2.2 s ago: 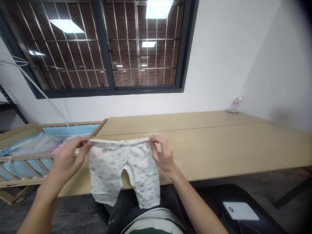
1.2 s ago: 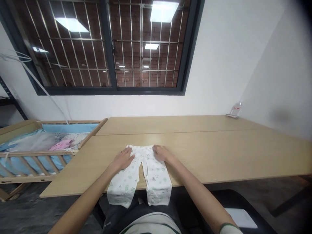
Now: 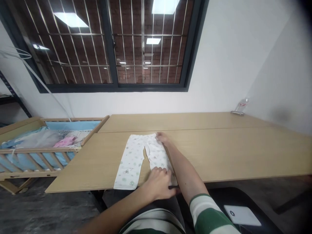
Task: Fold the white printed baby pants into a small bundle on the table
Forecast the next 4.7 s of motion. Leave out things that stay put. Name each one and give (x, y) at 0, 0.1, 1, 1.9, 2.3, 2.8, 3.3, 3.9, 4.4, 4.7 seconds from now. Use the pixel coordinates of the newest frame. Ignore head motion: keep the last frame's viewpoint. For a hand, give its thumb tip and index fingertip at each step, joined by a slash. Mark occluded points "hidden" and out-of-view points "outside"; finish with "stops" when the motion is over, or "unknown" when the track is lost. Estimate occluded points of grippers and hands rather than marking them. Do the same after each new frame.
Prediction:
white printed baby pants: (144, 153) (144, 153) (139, 156) (130, 164) (129, 158) (130, 162) (131, 162) (132, 158) (137, 166) (139, 155)
left hand: (177, 187)/(168, 175) (180, 191)/(172, 181) (160, 171)/(159, 180) (117, 182)/(116, 194) (128, 195)/(127, 183) (120, 194)/(130, 182) (120, 189)/(123, 180) (118, 188)/(127, 182) (127, 193)/(134, 190) (134, 151)/(132, 150)

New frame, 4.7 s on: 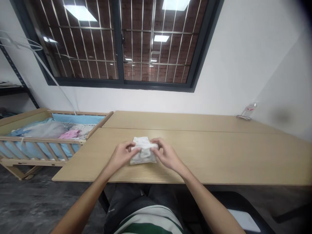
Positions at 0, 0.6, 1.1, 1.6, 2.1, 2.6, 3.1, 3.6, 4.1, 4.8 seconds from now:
white printed baby pants: (143, 152) (142, 148) (141, 149) (141, 149) (142, 150) (143, 150) (143, 149) (144, 146) stops
left hand: (139, 148)/(137, 147) (139, 136)/(136, 137) (150, 162)/(143, 153) (151, 170)/(144, 158) (142, 166)/(140, 159) (134, 157)/(136, 159) (136, 150)/(136, 151) (135, 143)/(134, 142) (148, 149)/(144, 139) (141, 151)/(140, 141)
right hand: (153, 148)/(150, 141) (148, 138)/(145, 137) (138, 142)/(134, 135) (137, 149)/(134, 143) (142, 143)/(141, 136) (151, 169)/(145, 158) (151, 148)/(149, 148) (153, 142)/(154, 139) (144, 151)/(141, 141) (147, 151)/(148, 141)

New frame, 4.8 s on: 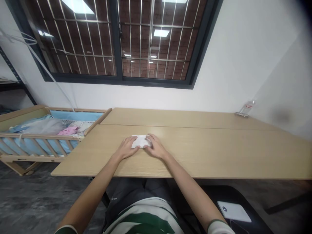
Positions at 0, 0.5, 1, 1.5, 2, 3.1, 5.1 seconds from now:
white printed baby pants: (141, 142) (142, 140) (147, 147) (147, 152) (147, 148) (148, 152) (91, 203)
left hand: (139, 146)/(138, 137) (135, 141)/(136, 138) (139, 146)/(139, 144) (145, 160)/(145, 157) (152, 168)/(148, 158) (143, 148)/(137, 150) (82, 187)/(83, 186)
right hand: (145, 146)/(146, 137) (150, 142)/(148, 136) (154, 137)/(157, 135) (146, 144)/(144, 138) (143, 156)/(138, 149) (152, 142)/(151, 140) (100, 209)/(104, 198)

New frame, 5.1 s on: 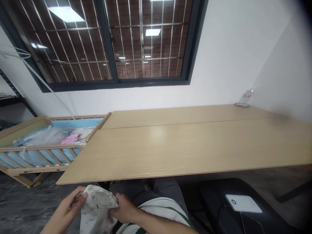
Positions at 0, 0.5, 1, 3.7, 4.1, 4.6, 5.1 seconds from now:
white printed baby pants: (97, 209) (64, 213) (99, 184) (143, 146) (143, 145) (136, 149) (132, 153)
right hand: (107, 214)/(110, 203) (102, 213)/(96, 210) (128, 165)/(124, 163) (155, 125)/(156, 127) (154, 126)/(155, 127) (145, 123)/(147, 121) (133, 126)/(134, 123)

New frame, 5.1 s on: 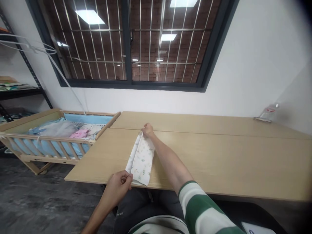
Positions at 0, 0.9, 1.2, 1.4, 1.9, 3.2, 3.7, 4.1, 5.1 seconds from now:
white printed baby pants: (141, 159) (139, 156) (140, 156) (139, 161) (139, 160) (157, 165) (160, 162) (156, 153) (157, 153)
left hand: (133, 173)/(130, 185) (142, 196)/(140, 178) (142, 197)/(142, 183) (143, 195)/(143, 180) (145, 196)/(144, 180) (144, 194)/(153, 194) (151, 154)/(151, 151) (152, 137)/(151, 137) (169, 182)/(160, 170)
right hand: (143, 130)/(144, 126) (126, 160)/(120, 151) (127, 181)/(119, 170) (133, 160)/(128, 151) (141, 139)/(139, 134) (170, 194)/(161, 190) (169, 158)/(165, 153) (162, 140)/(161, 139) (145, 171)/(137, 163)

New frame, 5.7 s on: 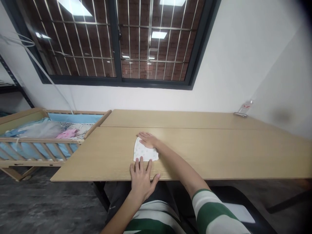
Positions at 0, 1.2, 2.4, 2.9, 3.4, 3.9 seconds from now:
left hand: (157, 174)/(152, 159) (139, 160)/(141, 161) (138, 147)/(135, 145) (151, 149)/(146, 139) (145, 154)/(140, 141) (144, 157)/(144, 146)
right hand: (139, 140)/(138, 134) (153, 169)/(150, 157) (153, 144)/(156, 141) (144, 153)/(142, 141) (147, 153)/(151, 141) (151, 155)/(149, 144)

